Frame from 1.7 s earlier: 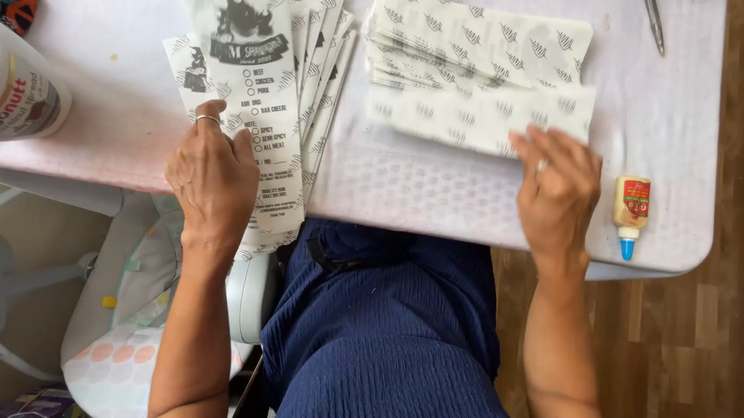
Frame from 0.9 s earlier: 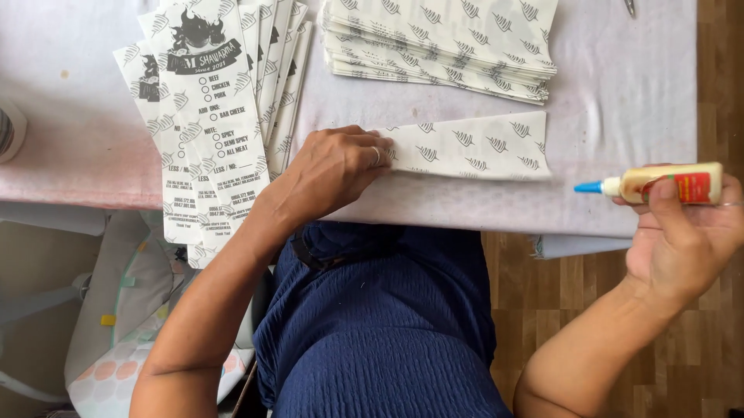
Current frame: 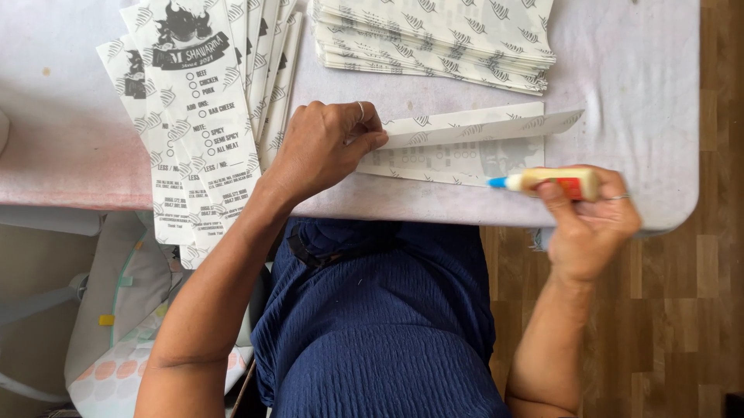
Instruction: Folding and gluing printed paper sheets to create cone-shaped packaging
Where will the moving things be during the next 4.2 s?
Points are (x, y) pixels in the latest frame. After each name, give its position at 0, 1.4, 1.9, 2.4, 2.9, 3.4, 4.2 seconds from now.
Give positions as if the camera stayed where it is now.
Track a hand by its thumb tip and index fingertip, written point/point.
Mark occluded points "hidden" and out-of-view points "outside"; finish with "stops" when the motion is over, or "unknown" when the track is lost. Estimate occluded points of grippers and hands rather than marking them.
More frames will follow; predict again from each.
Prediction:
glue bottle with blue tip: (552, 182) (363, 165) (584, 166) (593, 164) stops
printed paper wrapper: (448, 144) (440, 139) (434, 153) stops
left hand: (384, 136)/(376, 138) (376, 121)/(363, 124) (376, 177)/(377, 169) (364, 169)/(365, 174) (365, 165)/(366, 172) (381, 191)/(387, 170) (429, 151)/(434, 154)
right hand: (545, 180)/(572, 179) (366, 166)/(383, 156) (597, 159)/(623, 127) (502, 183)/(498, 184) (505, 182)/(501, 184) (478, 168)/(502, 178) (481, 186)/(510, 107)

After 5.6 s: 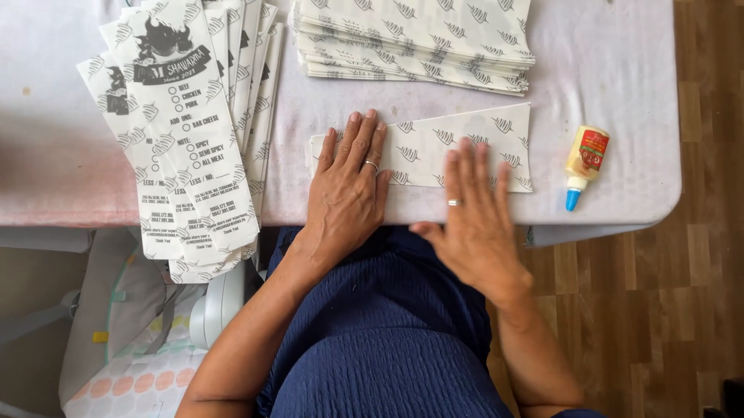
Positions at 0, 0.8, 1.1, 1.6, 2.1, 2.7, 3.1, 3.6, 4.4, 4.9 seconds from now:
glue bottle with blue tip: (586, 160) (586, 160) (586, 160) (583, 159) (669, 171) (495, 181) (534, 187) (578, 191) (347, 171) (582, 159)
printed paper wrapper: (423, 151) (367, 199) (200, 133) stops
printed paper wrapper: (418, 21) (418, 21) (408, 28) (414, 156) (417, 149) (420, 151) (426, 151) (427, 149) (417, 139) (411, 159)
left hand: (387, 172)/(382, 124) (331, 200)/(316, 142) (165, 154)/(126, 119) (367, 181)/(370, 159) (362, 164)/(362, 168) (362, 149)/(360, 147) (365, 140)/(355, 139) (364, 140)/(354, 140) (358, 132)/(352, 134) (359, 178)/(363, 179)
right hand: (404, 228)/(448, 152) (502, 72)/(504, 43) (471, 78)/(456, 72) (571, 167)/(615, 143) (668, 168)/(698, 156) (484, 183)/(519, 171) (531, 186)/(560, 185) (574, 187)/(603, 194) (344, 177)/(362, 159) (591, 153)/(634, 120)

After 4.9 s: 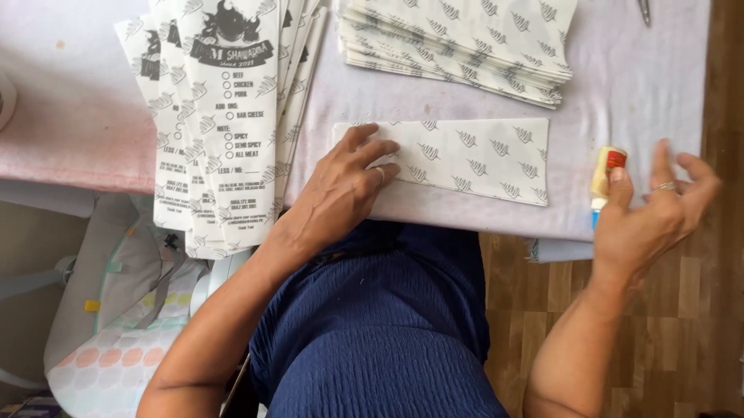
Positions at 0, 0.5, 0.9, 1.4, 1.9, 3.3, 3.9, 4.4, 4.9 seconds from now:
printed paper wrapper: (444, 158) (443, 154) (444, 154) (443, 153) (444, 154) (437, 155) (444, 154) (444, 154) (407, 203)
left hand: (388, 172)/(391, 174) (391, 173)/(393, 174) (386, 173)/(391, 173) (379, 168)/(381, 172) (376, 178)/(387, 174) (378, 166)/(383, 165) (413, 172)/(410, 128) (412, 173)/(415, 127) (394, 223)/(436, 196)
right hand: (615, 172)/(664, 144) (513, 194)/(509, 195) (514, 194)/(512, 194) (513, 192)/(511, 194) (518, 195)/(504, 188) (474, 188)/(518, 117) (446, 200)/(483, 117) (434, 253)/(487, 173) (582, 114)/(593, 86)

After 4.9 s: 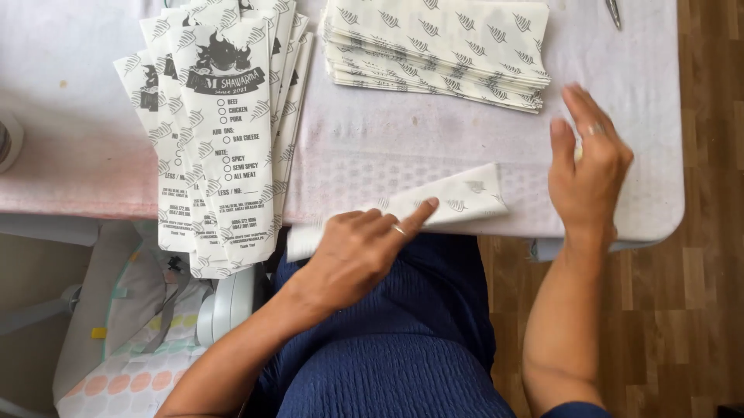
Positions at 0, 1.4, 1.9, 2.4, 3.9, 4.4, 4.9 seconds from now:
glue bottle with blue tip: hidden (673, 197) (533, 198) (606, 214) (591, 188) stops
printed paper wrapper: (401, 211) (233, 130) stops
printed paper wrapper: (437, 31) (444, 158) (447, 161) (448, 162) (435, 169) stops
left hand: (390, 231)/(428, 202) (384, 173)/(375, 182) (393, 154)/(381, 153) (391, 150)/(377, 152) (391, 193)/(390, 182) (366, 190)/(379, 180) (366, 191)/(379, 183)
right hand: (560, 117)/(568, 91) (675, 195)/(689, 190) (523, 197)/(552, 189) (603, 207)/(625, 224) (597, 177)/(616, 151) (511, 199)/(506, 199) (511, 198)/(508, 202)

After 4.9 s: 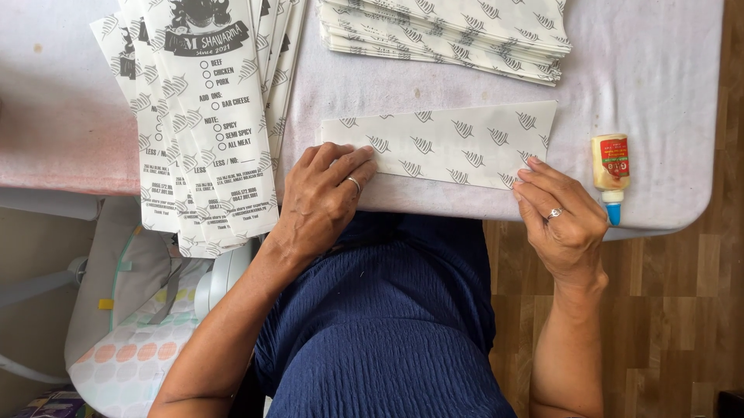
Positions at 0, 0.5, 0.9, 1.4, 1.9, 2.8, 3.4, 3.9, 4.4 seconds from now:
printed paper wrapper: (439, 143) (439, 142) (430, 145) (435, 145) (426, 145) (440, 146) (407, 203) (209, 106) (211, 113)
printed paper wrapper: (448, 13) (448, 13) (448, 13) (448, 13) (448, 13) (448, 13) (448, 13) (441, 87) (441, 153)
left hand: (361, 171)/(375, 162) (365, 185)/(378, 173) (357, 180)/(354, 169) (442, 144)/(444, 136) (308, 166)/(300, 120) (413, 170)/(414, 115) (398, 210)/(412, 177) (194, 122)/(150, 78) (389, 172)/(391, 150)
right hand: (520, 180)/(517, 185) (473, 168)/(491, 164) (487, 181)/(517, 104) (488, 184)/(516, 106) (491, 188)/(522, 104) (422, 258)/(463, 166) (567, 81)/(575, 48) (506, 109)/(491, 102) (595, 168)/(652, 144)

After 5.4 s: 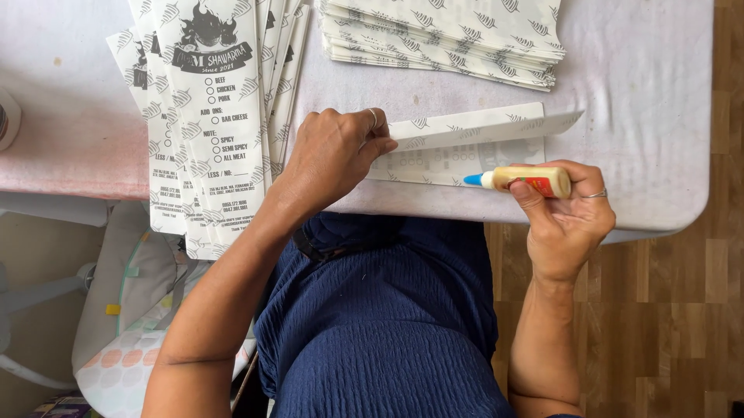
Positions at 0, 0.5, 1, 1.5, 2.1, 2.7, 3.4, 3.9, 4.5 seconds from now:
glue bottle with blue tip: (525, 180) (611, 196) (469, 177) (426, 160) (598, 163) stops
printed paper wrapper: (448, 144) (454, 144) (445, 137) (437, 136) (434, 150) (435, 150) (424, 150) stops
left hand: (392, 141)/(377, 140) (390, 136)/(371, 138) (388, 125)/(372, 131) (383, 135)/(374, 134) (380, 174)/(382, 169) (373, 179)/(387, 174) (348, 173)/(353, 165) (387, 191)/(400, 146) (322, 173)/(318, 127)
right hand: (520, 180)/(550, 173) (610, 190)/(642, 197) (466, 178)/(493, 171) (428, 162)/(453, 143) (554, 170)/(545, 175) (513, 185)/(508, 182) (487, 187)/(497, 118) (488, 188)/(505, 113) (491, 192)/(510, 111)

